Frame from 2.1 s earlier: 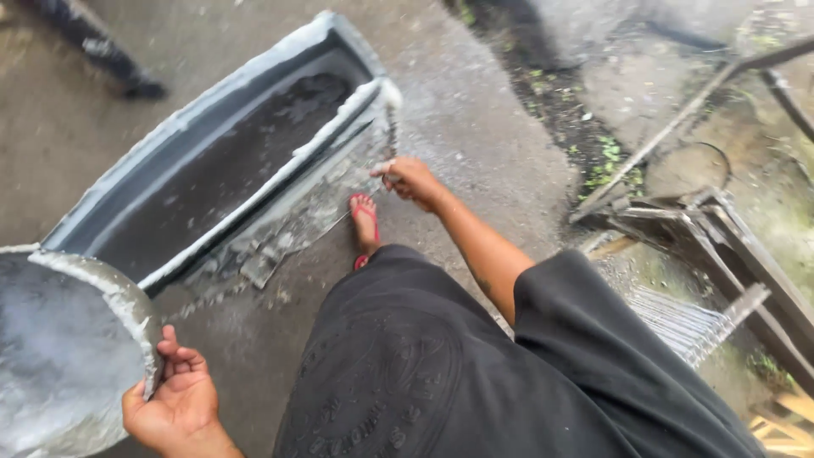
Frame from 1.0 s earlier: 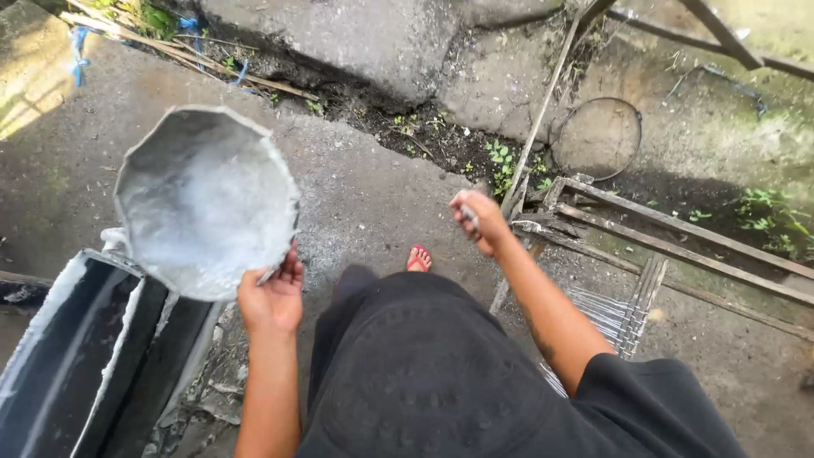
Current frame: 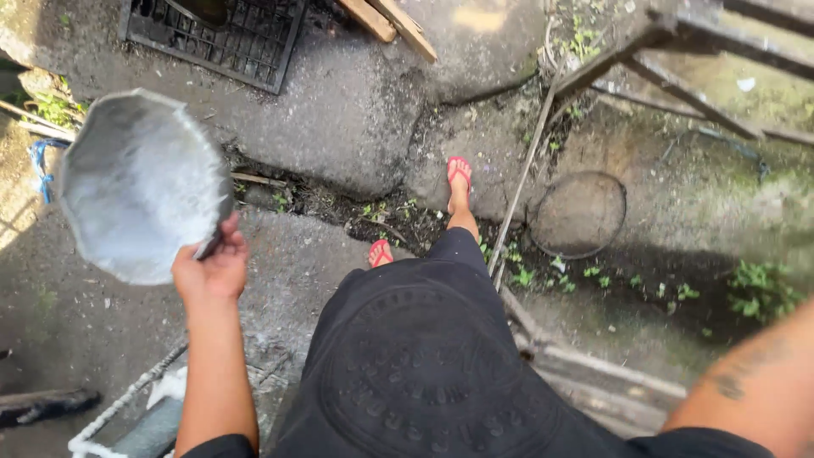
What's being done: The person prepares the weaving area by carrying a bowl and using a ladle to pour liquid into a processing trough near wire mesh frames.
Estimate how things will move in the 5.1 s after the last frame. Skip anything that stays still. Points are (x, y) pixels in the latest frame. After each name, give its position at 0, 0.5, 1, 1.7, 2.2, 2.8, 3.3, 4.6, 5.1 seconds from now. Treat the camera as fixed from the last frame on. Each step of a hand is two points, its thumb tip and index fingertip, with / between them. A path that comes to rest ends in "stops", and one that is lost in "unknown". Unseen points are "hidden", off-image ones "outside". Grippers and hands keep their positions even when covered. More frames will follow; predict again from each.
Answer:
wax-coated metal bowl: (145, 186) (191, 266) (263, 382) outside outside outside outside outside outside
left hand: (204, 242)/(217, 221) (253, 293)/(256, 270) (320, 381)/(318, 357) outside outside outside outside outside outside

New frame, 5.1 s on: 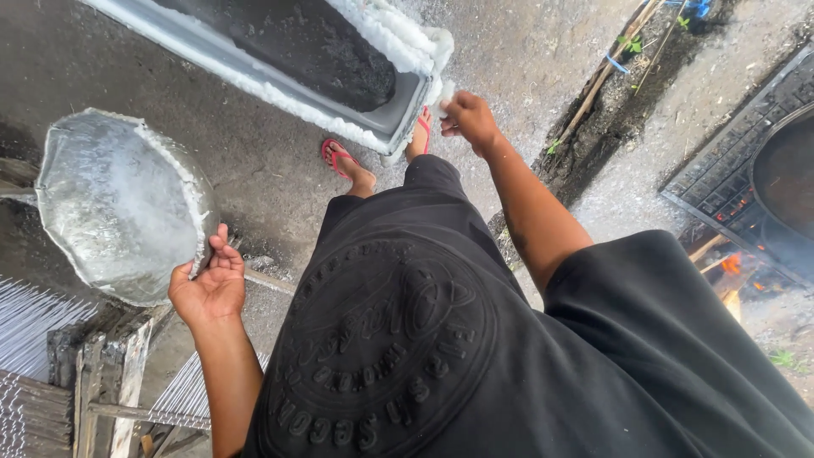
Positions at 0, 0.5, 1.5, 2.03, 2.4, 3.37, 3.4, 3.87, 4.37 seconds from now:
wax-coated metal bowl: (125, 207) (126, 225) (125, 230) (112, 233) (107, 227) (257, 243) (269, 249) (420, 328) (557, 345)
white wax lump: (446, 94) hidden hidden hidden (401, 148) (466, 340) (467, 346) (483, 420) (500, 424)
left hand: (192, 263)/(209, 244) (188, 274)/(207, 256) (192, 279)/(208, 259) (182, 287)/(199, 267) (163, 283)/(183, 265) (263, 310)/(281, 281) (273, 313)/(291, 284) (381, 363)/(391, 346) (491, 366)/(494, 354)
right hand: (442, 104)/(443, 110) (407, 134)/(406, 130) (398, 134)/(407, 133) (409, 140)/(417, 125) (397, 152)/(404, 144) (480, 349)/(467, 324) (480, 354)/(468, 331) (498, 434)/(493, 409) (508, 432)/(504, 419)

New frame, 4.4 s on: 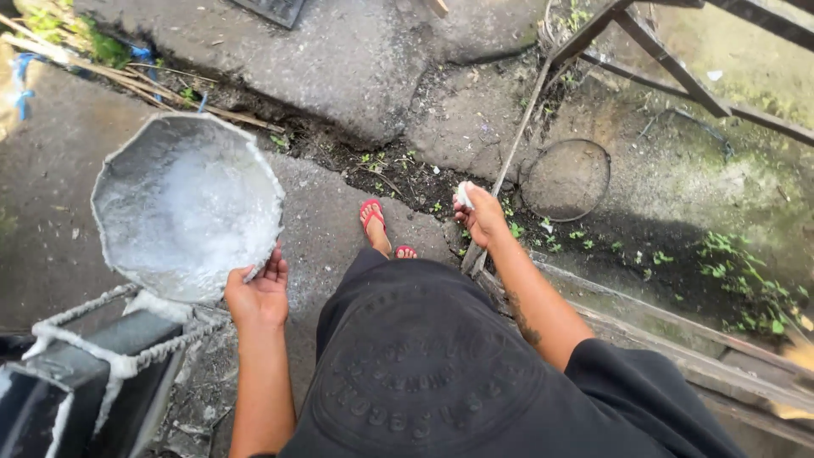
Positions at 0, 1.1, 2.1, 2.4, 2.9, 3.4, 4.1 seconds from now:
wax-coated metal bowl: (187, 207) (247, 16) (273, 319) (256, 401) (258, 443) outside outside
left hand: (251, 267)/(262, 255) (295, 64)/(298, 62) (337, 308)/(334, 295) (324, 373)/(319, 359) (318, 414)/(317, 396) outside outside
right hand: (468, 185)/(463, 187) outside (484, 87)/(495, 85) (399, 130)/(407, 131) (341, 185)/(346, 175) (143, 322)/(146, 317) (363, 350)/(374, 344)

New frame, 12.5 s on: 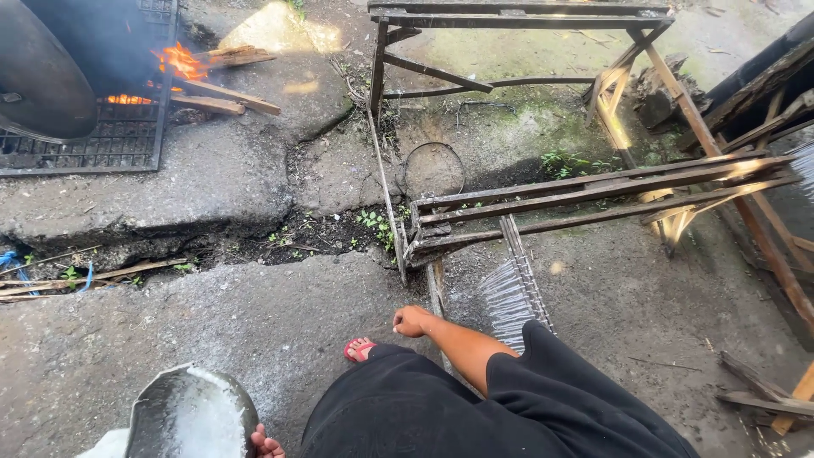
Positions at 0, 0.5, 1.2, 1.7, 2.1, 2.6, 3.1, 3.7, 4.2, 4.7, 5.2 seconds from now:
right hand: (393, 331)/(394, 328) (420, 351)/(421, 348) (423, 362)/(421, 360) (400, 457)/(398, 451) outside outside outside outside outside outside outside

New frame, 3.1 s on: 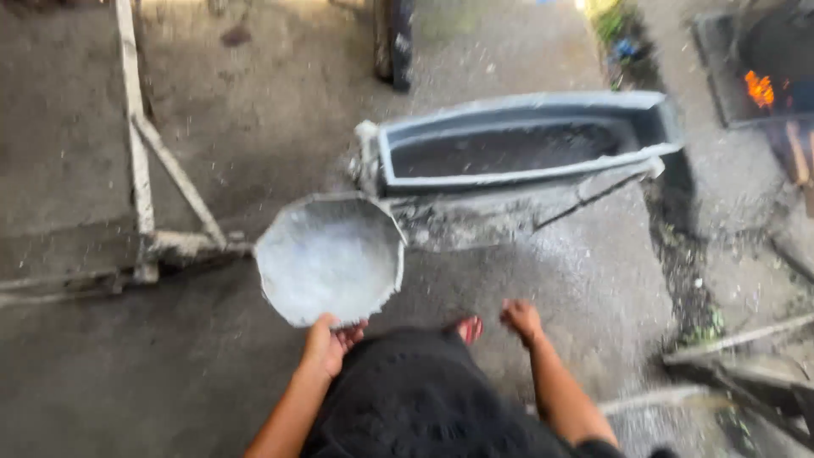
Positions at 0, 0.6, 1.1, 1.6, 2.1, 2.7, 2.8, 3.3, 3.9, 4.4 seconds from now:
wax-coated metal bowl: (329, 260) (188, 171) (237, 14) outside outside outside outside outside outside outside
left hand: (339, 314)/(348, 315) (204, 238)/(217, 231) (224, 71)/(242, 79) outside outside outside outside outside outside outside
right hand: (502, 298)/(505, 300) (458, 177)/(454, 190) (463, 191)/(461, 202) (428, 175)/(439, 188) (406, 118)/(394, 124) (418, 108)/(412, 119) (418, 106)/(412, 116) (407, 114)/(402, 124) (396, 122)/(397, 138) (397, 122)/(395, 136)

